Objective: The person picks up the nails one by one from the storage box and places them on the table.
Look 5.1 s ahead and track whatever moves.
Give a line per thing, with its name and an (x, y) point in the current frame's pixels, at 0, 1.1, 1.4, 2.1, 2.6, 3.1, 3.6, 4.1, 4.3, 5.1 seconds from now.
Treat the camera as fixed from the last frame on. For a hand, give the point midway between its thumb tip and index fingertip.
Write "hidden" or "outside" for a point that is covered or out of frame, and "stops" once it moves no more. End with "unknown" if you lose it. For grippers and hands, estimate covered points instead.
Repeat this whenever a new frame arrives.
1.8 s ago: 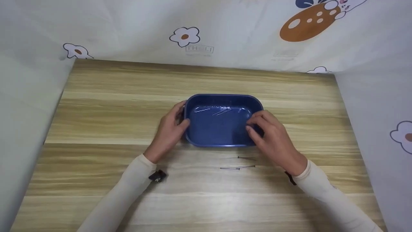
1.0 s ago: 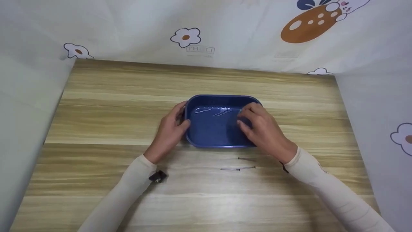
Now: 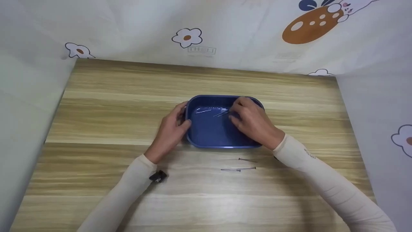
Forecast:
silver metal nail: (225, 111) (223, 113) (223, 113) (224, 114) (226, 120) (229, 117) (234, 117) (238, 118) (239, 120) (242, 130)
right hand: (228, 116) (222, 116) (222, 116) (224, 119) (228, 119) (231, 117) (237, 118) (240, 121) (242, 123) (244, 133)

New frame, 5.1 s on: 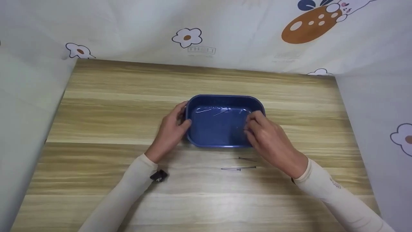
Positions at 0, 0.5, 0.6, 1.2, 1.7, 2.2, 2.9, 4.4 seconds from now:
silver metal nail: (242, 130) (238, 142) (236, 146) (229, 158) (225, 167) (221, 167) stops
right hand: (244, 132) (240, 146) (238, 149) (229, 159) (223, 167) (222, 167) (220, 164) (234, 155)

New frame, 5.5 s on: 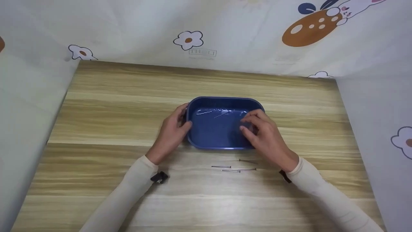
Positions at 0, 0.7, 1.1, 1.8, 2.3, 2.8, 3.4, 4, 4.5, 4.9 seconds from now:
silver metal nail: (220, 115) (220, 115) (220, 115) (220, 115) (221, 117) (223, 118) (224, 119) (226, 128) (233, 131) (241, 135)
right hand: (238, 128) (232, 118) (228, 117) (227, 115) (227, 118) (229, 123) (231, 125) (234, 134) (241, 139) (249, 143)

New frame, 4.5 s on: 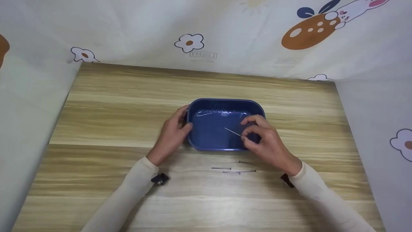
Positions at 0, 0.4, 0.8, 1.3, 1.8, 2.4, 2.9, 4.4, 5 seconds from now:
silver metal nail: (233, 132) (241, 137) (245, 144) (248, 162) (250, 165) (250, 163) (251, 161) stops
right hand: (241, 140) (249, 145) (253, 153) (255, 167) (255, 172) (257, 169) (258, 166) (266, 149) (261, 140)

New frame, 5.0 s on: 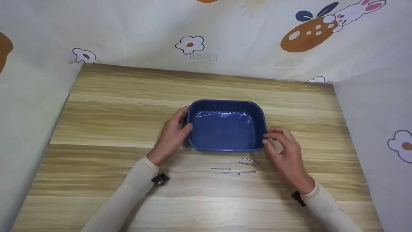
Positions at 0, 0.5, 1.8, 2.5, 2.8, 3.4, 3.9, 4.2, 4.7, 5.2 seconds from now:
right hand: (261, 141) (253, 133) (230, 120) (219, 118) (216, 118) (212, 120) (209, 118) (203, 120) (204, 119) (207, 120)

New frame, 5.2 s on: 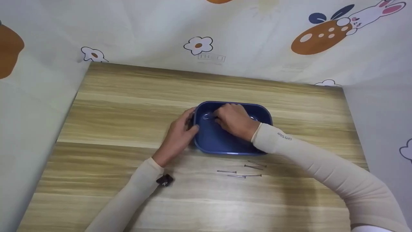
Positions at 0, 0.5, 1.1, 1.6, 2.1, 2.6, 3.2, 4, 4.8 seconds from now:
silver metal nail: (210, 119) (210, 122) (212, 125) (216, 121) (223, 120) (232, 127) (242, 132) (260, 141) (260, 165)
right hand: (213, 122) (214, 124) (216, 126) (219, 123) (226, 124) (235, 132) (246, 137) (266, 148) (264, 173)

